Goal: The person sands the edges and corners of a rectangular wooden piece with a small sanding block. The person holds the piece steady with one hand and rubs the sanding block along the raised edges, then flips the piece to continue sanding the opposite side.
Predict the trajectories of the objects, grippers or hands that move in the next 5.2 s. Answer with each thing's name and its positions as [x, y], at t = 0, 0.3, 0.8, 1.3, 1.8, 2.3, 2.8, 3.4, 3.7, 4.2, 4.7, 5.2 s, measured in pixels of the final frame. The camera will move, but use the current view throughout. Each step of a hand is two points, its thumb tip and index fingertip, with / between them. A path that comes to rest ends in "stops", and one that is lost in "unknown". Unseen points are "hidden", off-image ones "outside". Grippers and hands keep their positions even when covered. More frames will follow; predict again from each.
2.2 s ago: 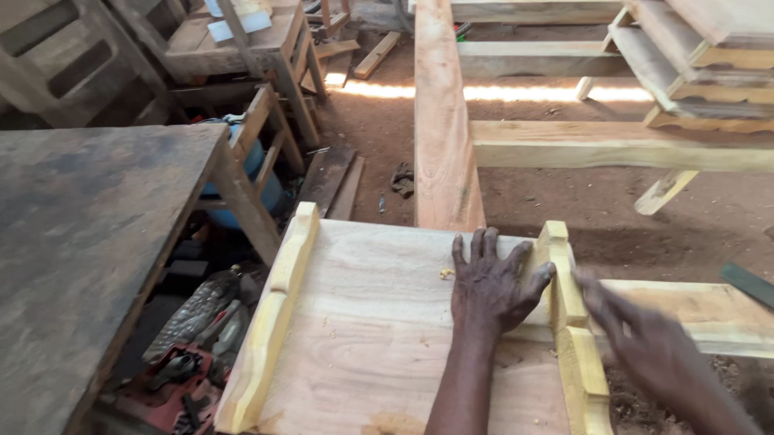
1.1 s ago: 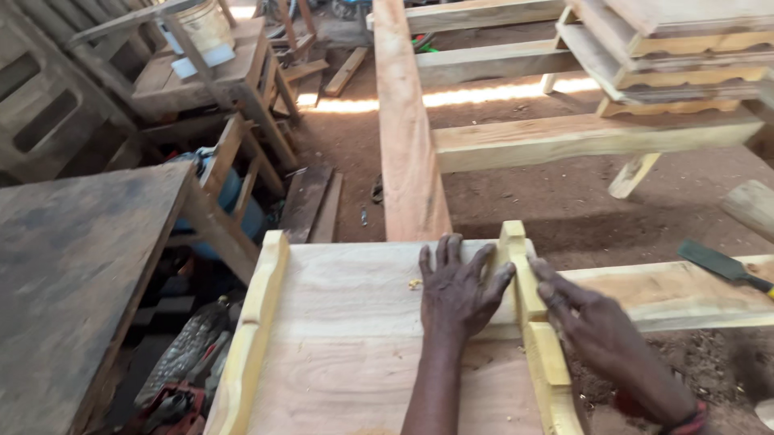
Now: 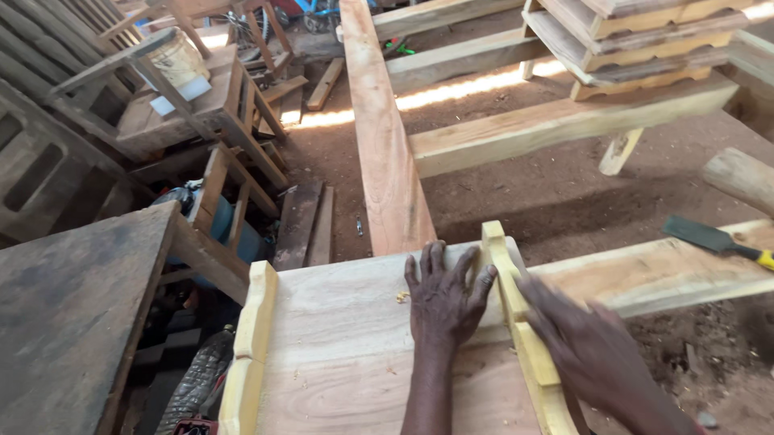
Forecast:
small brown sanding block: [526, 301] [527, 311] [518, 290] [510, 270] [511, 282] [513, 295] [514, 311] [508, 261] [525, 292] [555, 345] hidden hidden
left hand: [490, 268]/[471, 247] [488, 272]/[470, 253] [489, 272]/[470, 253] [487, 271]/[472, 252] [483, 268]/[473, 253] [479, 274]/[471, 257] [483, 271]/[475, 256] [478, 270]/[469, 252] [482, 269]/[471, 254] [482, 265]/[473, 247] [497, 291]/[484, 277] [559, 401]/[509, 324]
right hand: [534, 321]/[524, 277] [537, 349]/[522, 299] [534, 337]/[519, 286] [524, 303]/[513, 265] [518, 299]/[507, 258] [539, 343]/[513, 309] [528, 346]/[500, 298] [533, 296]/[510, 256] [545, 329]/[521, 279] [575, 386]/[550, 335] [561, 366]/[546, 319] [568, 379]/[550, 324]

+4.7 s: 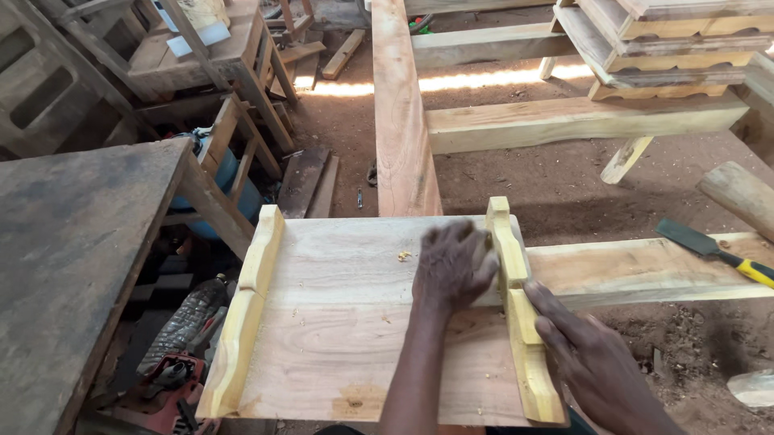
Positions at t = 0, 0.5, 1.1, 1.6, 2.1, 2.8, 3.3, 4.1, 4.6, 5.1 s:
wooden panel with raised yellow edges: [381, 312] [383, 307] [378, 305] [371, 302] [366, 299] [368, 296] [367, 299] [373, 298] [382, 290] [379, 297]
left hand: [493, 258]/[481, 247] [538, 353]/[500, 288] [524, 311]/[485, 256] [522, 308]/[479, 251] [515, 305]/[479, 250] [515, 305]/[478, 250] [512, 307]/[478, 255] [520, 304]/[481, 250] [525, 299]/[483, 247] [527, 302]/[485, 249]
right hand: [543, 328]/[535, 288] [547, 341]/[538, 292] [541, 308]/[530, 270] [533, 291]/[526, 266] [532, 295]/[523, 261] [522, 274]/[516, 252] [533, 294]/[518, 264] [541, 302]/[523, 264] [554, 297]/[532, 262] [529, 267]/[521, 243]

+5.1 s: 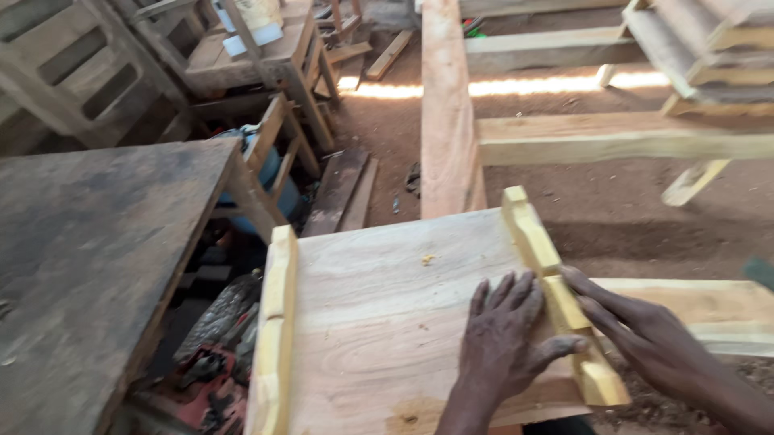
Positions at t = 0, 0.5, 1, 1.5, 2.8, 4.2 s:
left hand: [588, 353]/[537, 283] [587, 351]/[536, 281] [587, 355]/[537, 284] [581, 348]/[534, 281] [580, 355]/[531, 286] [570, 367]/[527, 292]
right hand: [587, 308]/[577, 279] [593, 315]/[576, 283] [603, 341]/[589, 307] [607, 348]/[586, 315] [604, 345]/[583, 299] [569, 311]/[559, 286]

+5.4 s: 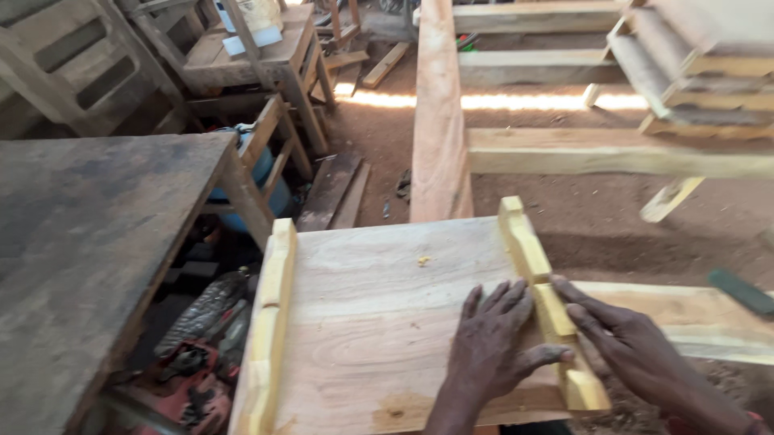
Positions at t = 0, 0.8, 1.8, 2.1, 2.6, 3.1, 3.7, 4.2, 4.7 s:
wooden panel with raised yellow edges: [406, 321] [403, 314] [407, 300] [401, 289] [401, 290] [399, 286] [392, 279] stops
small brown sanding block: [558, 286] [522, 284] [434, 310] [428, 302] [442, 308] [459, 314] [455, 311] [505, 343] [520, 295]
left hand: [572, 359]/[529, 290] [531, 303]/[509, 262] [428, 341]/[421, 334] [421, 329]/[412, 318] [428, 326]/[421, 321] [439, 337]/[433, 327] [458, 335]/[445, 332] [510, 361]/[502, 321] [538, 333]/[521, 289]
right hand: [574, 314]/[561, 281] [545, 287]/[534, 283] [547, 262]/[533, 261] [525, 231]/[514, 252] [527, 235]/[538, 210] [521, 223]/[529, 220] [532, 221]/[522, 223] [546, 223]/[535, 237] [550, 224]/[533, 238]

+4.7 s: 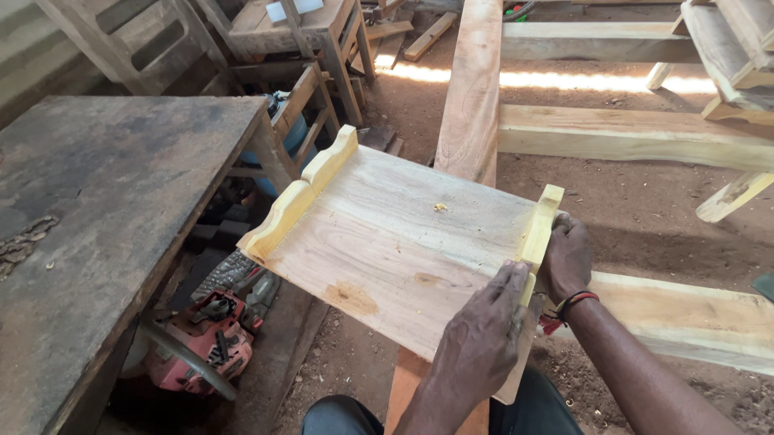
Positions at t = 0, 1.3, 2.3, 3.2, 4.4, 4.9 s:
left hand: [529, 314]/[519, 270] [507, 342]/[503, 299] [501, 348]/[503, 296] [505, 350]/[511, 301] [503, 342]/[508, 297] [504, 327]/[509, 286]

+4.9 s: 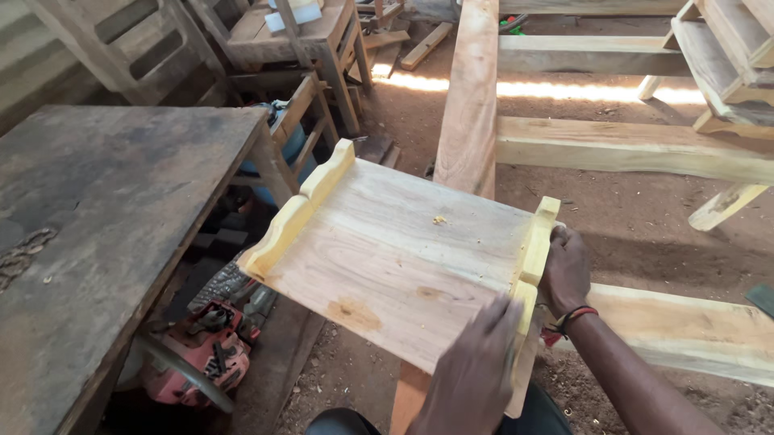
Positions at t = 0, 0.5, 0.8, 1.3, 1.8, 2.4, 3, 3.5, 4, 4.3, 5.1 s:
left hand: [509, 346]/[513, 305] [520, 325]/[519, 290] [510, 346]/[515, 306] [520, 327]/[522, 291] [529, 319]/[529, 284] [511, 360]/[514, 317] [524, 316]/[524, 284] [525, 328]/[524, 291] [516, 355]/[518, 311] [527, 321]/[524, 287] [527, 327]/[525, 292]

